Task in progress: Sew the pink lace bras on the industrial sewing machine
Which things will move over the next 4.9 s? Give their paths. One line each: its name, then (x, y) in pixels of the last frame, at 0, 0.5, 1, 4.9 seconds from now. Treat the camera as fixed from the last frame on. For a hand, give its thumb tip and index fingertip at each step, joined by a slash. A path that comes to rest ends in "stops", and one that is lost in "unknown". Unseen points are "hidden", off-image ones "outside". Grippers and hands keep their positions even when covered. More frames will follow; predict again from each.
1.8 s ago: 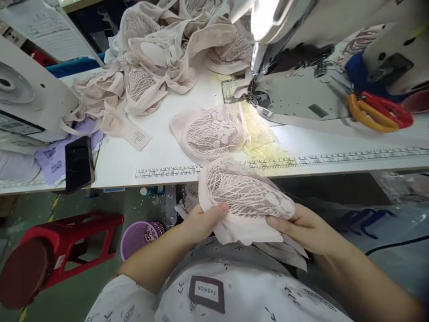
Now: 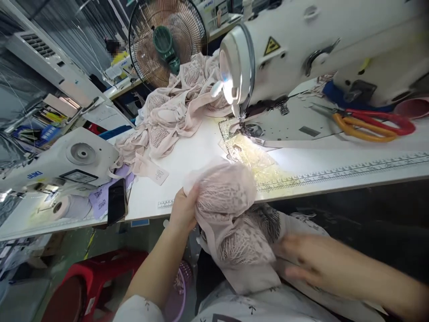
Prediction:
pink lace bra: (231, 222) (264, 250) (264, 258) (279, 202)
left hand: (199, 184)/(204, 180) (244, 247)/(257, 236) (263, 245)/(272, 233) (250, 154)/(243, 141)
right hand: (285, 243)/(280, 238) (283, 230)/(275, 243) (266, 237)/(281, 255) unknown

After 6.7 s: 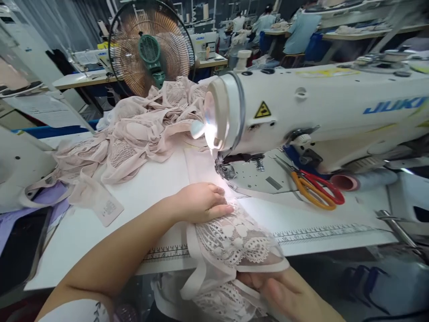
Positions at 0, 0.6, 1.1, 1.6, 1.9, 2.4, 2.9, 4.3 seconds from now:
pink lace bra: (231, 243) (245, 243) (244, 248) (226, 241) (221, 236) (216, 231) (214, 225) (197, 225)
left hand: (231, 210)/(224, 212) (235, 229)/(228, 201) (235, 229)/(226, 206) (231, 216)/(221, 203) (229, 209)/(220, 197) (229, 205)/(220, 191) (231, 206)/(219, 185) unknown
right hand: (264, 278)/(219, 265) (265, 240)/(246, 260) (266, 251)/(237, 248) unknown

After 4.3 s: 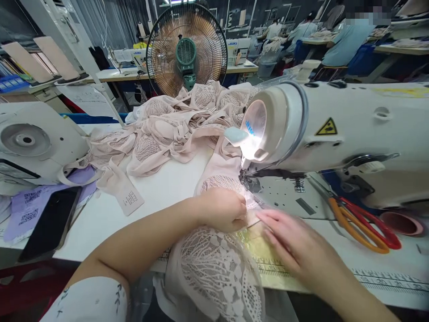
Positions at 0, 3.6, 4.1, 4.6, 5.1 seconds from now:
pink lace bra: (218, 234) (215, 211) (213, 214) (221, 208) (221, 208)
red and orange scissors: (355, 219) hidden (350, 222) (327, 202) (318, 193)
pale pink elastic strip: (295, 223) hidden (268, 209) (274, 209) (311, 221)

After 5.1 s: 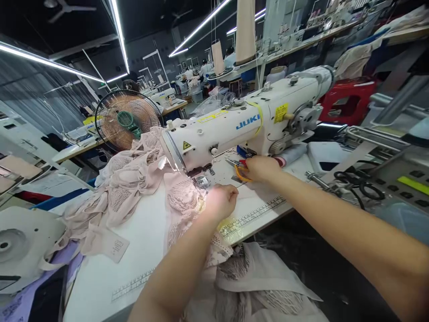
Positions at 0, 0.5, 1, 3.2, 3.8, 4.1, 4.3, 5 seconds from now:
pink lace bra: (186, 210) (186, 210) (186, 210) (186, 210) (186, 210) (186, 210) (186, 210) (191, 232)
red and orange scissors: (243, 170) (251, 192) (267, 194) hidden (256, 200) (260, 203) (263, 204) (256, 206)
pale pink elastic strip: (240, 190) (239, 203) (247, 195) (257, 202) (233, 195) (225, 196) (226, 198) (210, 199)
left hand: (232, 196)/(236, 195) (240, 198)/(241, 194) (242, 186)/(245, 203) (233, 188)/(230, 191) (222, 190)/(222, 190) (215, 198)/(215, 196) (218, 197)/(214, 199) (205, 218)/(199, 198)
right hand: (246, 171)/(250, 169) (246, 197)/(252, 196) (248, 197)/(257, 196) unknown

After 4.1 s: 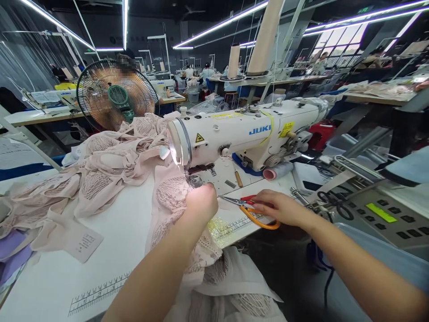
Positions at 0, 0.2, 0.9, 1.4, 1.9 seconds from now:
pink lace bra: (173, 213) (173, 213) (180, 232) (174, 233) (162, 219)
red and orange scissors: (253, 209) (254, 211) (250, 212) (238, 196) (244, 200)
pale pink elastic strip: (220, 199) (224, 200) (205, 200) hidden hidden
left hand: (210, 199)/(210, 197) (217, 199)/(211, 200) (197, 219)/(193, 197) (195, 215)/(192, 192) (179, 213)/(187, 208)
right hand: (253, 203)/(250, 201) (247, 190)/(248, 191) (262, 214)/(253, 204) (241, 203)/(236, 195) (198, 214)/(193, 206)

